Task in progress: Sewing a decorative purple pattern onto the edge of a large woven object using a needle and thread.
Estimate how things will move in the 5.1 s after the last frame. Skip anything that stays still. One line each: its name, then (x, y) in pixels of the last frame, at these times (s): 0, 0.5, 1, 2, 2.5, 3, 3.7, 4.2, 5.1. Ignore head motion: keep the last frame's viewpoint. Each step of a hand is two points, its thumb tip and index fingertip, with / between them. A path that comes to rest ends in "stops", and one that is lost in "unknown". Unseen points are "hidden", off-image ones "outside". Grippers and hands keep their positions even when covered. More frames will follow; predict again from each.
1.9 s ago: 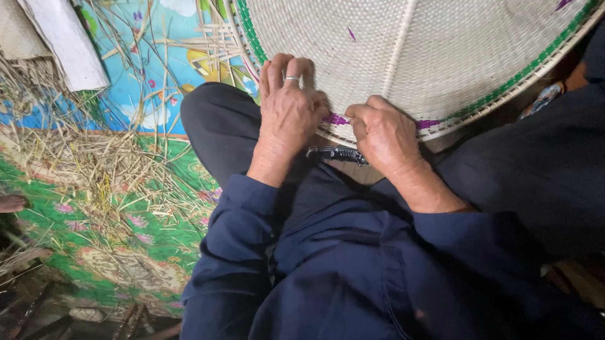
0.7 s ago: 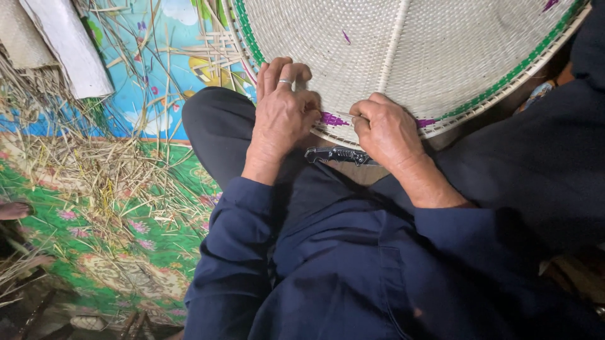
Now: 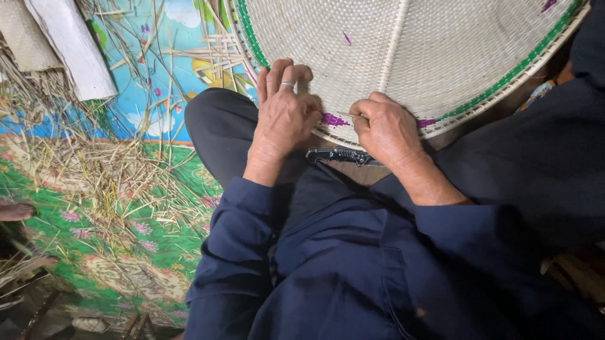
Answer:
left hand: (314, 112)/(313, 112) (309, 110)/(312, 108) (311, 101)/(308, 91) (313, 101)/(311, 101) (310, 106)/(311, 98) (313, 108)/(310, 108) (316, 102)/(318, 102) (315, 107)/(311, 108) (313, 110)/(312, 110)

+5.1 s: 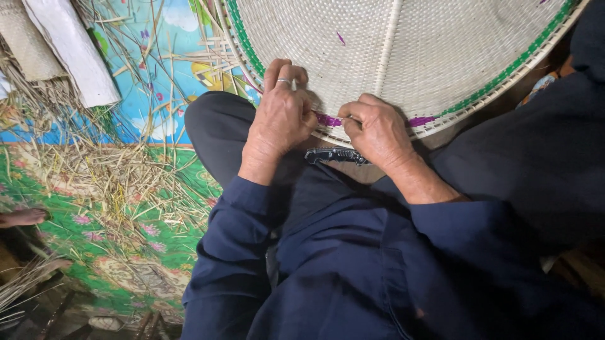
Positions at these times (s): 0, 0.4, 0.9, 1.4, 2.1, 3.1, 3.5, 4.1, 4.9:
left hand: (306, 114)/(304, 114) (303, 113)/(303, 114) (304, 103)/(306, 107) (308, 106)/(316, 104) (311, 111)/(312, 107) (315, 118)/(313, 115) (316, 120)/(314, 115) (311, 112)/(308, 113) (311, 113)/(308, 112)

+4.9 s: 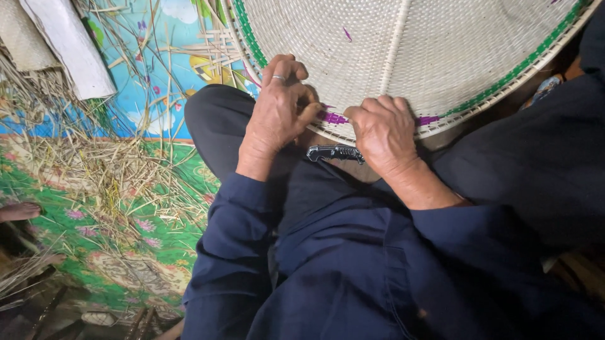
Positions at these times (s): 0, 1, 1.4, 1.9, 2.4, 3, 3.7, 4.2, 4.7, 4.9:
purple thread: (331, 117) (330, 116) (330, 117) (330, 117) (331, 119) (331, 119) (334, 120) (334, 117) (335, 112) (353, 117)
left hand: (314, 108)/(311, 106) (311, 108)/(308, 108) (313, 106)/(307, 109) (314, 107)/(309, 108) (314, 105)/(313, 105) (313, 106)/(312, 107) (318, 115)/(317, 110) (321, 111)/(318, 111) (329, 126)/(301, 72) (319, 119)/(272, 62)
right hand: (354, 116)/(349, 112) (352, 120)/(346, 114) (355, 121)/(346, 116) (355, 119)/(346, 114) (360, 120)/(344, 113) (360, 119)/(343, 113) (362, 118)/(348, 108) (348, 120)/(352, 113) (357, 118)/(364, 117) (402, 125)/(408, 128)

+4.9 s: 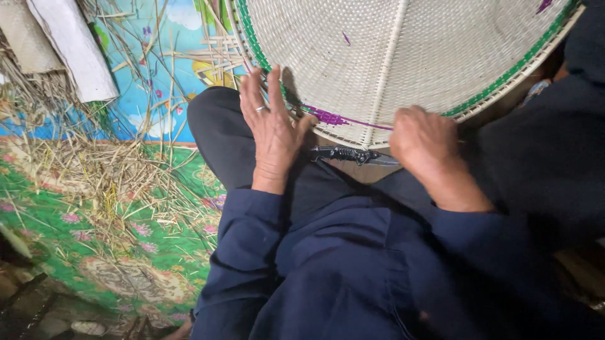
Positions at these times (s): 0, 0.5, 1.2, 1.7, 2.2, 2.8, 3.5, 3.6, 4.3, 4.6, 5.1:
purple thread: (352, 121) (331, 114) (351, 118) (338, 114) (310, 106) (331, 113) (355, 117) (359, 130) (344, 119) (338, 115) (324, 109)
left hand: (319, 122)/(275, 65) (298, 112)/(280, 87) (299, 109)/(251, 82) (326, 119)/(326, 113) (262, 84)/(289, 72) (324, 119)/(306, 112) (313, 114)/(311, 117) (324, 121)/(314, 124) (330, 117)/(319, 119) (330, 109)/(320, 109) (307, 104)/(309, 102)
right hand: (400, 129)/(406, 131) (356, 118)/(366, 123) (398, 130)/(402, 142) (403, 78)/(393, 83) (370, 116)/(363, 114) (376, 108)/(371, 108) (404, 121)/(391, 121) (406, 131)/(396, 130) (379, 116)/(375, 114) (377, 105)/(386, 110) (359, 118)/(361, 121)

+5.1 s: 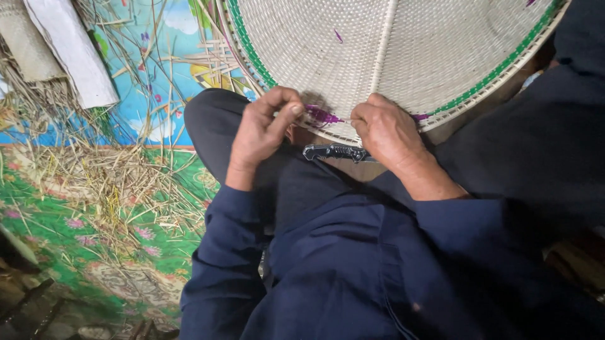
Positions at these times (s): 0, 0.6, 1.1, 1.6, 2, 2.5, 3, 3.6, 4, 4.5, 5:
purple thread: (319, 113) (323, 115) (309, 110) (296, 104) (308, 109) (334, 119) (337, 120) (339, 120) (335, 116) (328, 113) (343, 115)
sewing needle: (346, 120) (345, 119) (347, 118) (347, 117) (348, 117) (346, 118) (347, 119) (347, 118) (351, 116) (347, 116) (356, 109)
left hand: (301, 108)/(303, 107) (312, 110)/(303, 111) (295, 96)/(289, 95) (278, 82)/(272, 85) (299, 89)/(291, 91) (330, 111)/(320, 113) (330, 117)/(324, 116) (333, 113)/(327, 109) (336, 124)/(329, 112) (343, 121)/(328, 110) (338, 153)/(330, 128)
right hand: (354, 122)/(357, 124) (353, 121)/(353, 122) (353, 121)/(353, 121) (355, 121)/(353, 122) (355, 121)/(354, 120) (355, 123)/(353, 123) (356, 121)/(354, 122) (357, 122)/(351, 121) (359, 120)/(356, 118) (354, 115)/(362, 121) (366, 116)/(373, 119)

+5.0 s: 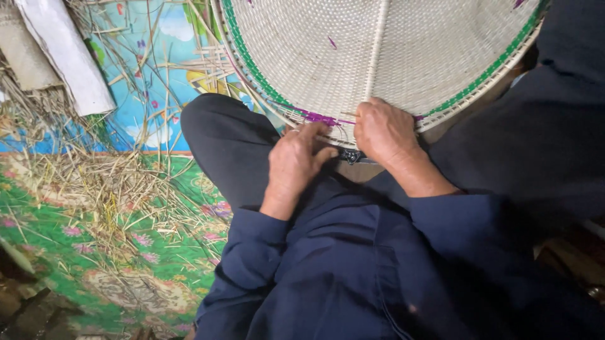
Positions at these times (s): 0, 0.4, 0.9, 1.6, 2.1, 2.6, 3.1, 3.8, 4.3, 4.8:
purple thread: (337, 120) (346, 122) (340, 120) (349, 126) (356, 121) (342, 123) (339, 119) (327, 118) (352, 119) (346, 119)
sewing needle: (349, 114) (350, 115) (350, 113) (356, 112) (372, 113) (358, 115) (352, 117) (370, 117) (382, 117) hidden
left hand: (332, 158)/(324, 133) (343, 149)/(344, 127) (313, 135)/(306, 140) (335, 133)/(342, 122) (337, 132)/(331, 124) (332, 121)/(319, 125) (322, 125)/(302, 128) (308, 114)/(304, 118) (254, 86)/(270, 81) (281, 109)/(276, 105)
right hand: (359, 121)/(366, 124) (364, 122)/(368, 125) (362, 120)/(368, 124) (362, 118)/(356, 116) (389, 127)/(382, 127) (370, 115)/(370, 99) (360, 120)/(364, 124) (359, 116)/(362, 121) (399, 115)/(402, 119) (384, 126)/(388, 134)

